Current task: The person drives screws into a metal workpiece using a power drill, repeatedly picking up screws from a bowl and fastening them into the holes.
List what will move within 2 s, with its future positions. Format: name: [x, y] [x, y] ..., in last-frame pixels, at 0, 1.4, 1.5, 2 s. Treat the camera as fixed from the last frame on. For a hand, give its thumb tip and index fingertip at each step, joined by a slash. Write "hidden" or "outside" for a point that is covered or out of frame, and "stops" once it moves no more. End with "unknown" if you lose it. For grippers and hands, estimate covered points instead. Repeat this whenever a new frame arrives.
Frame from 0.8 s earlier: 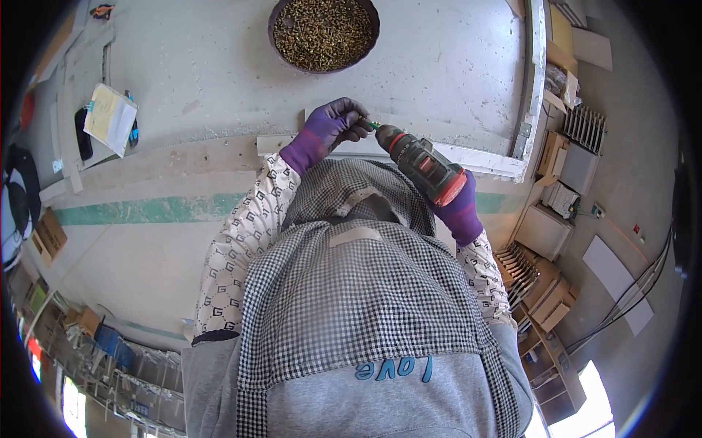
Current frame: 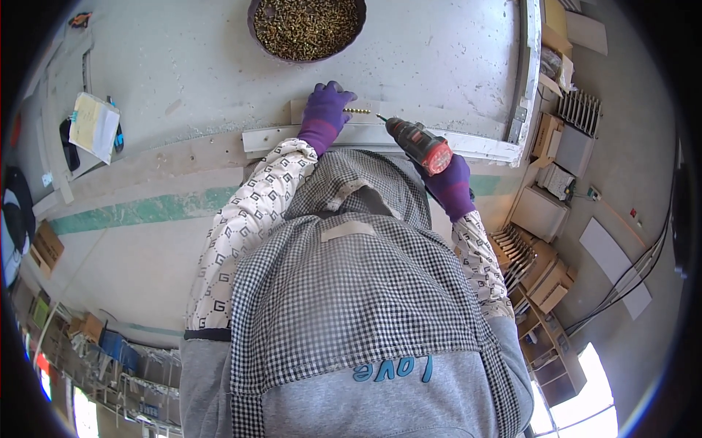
left hand: [347, 115]/[353, 96] [346, 114]/[351, 98] [336, 102]/[342, 84] [307, 38]/[307, 24]

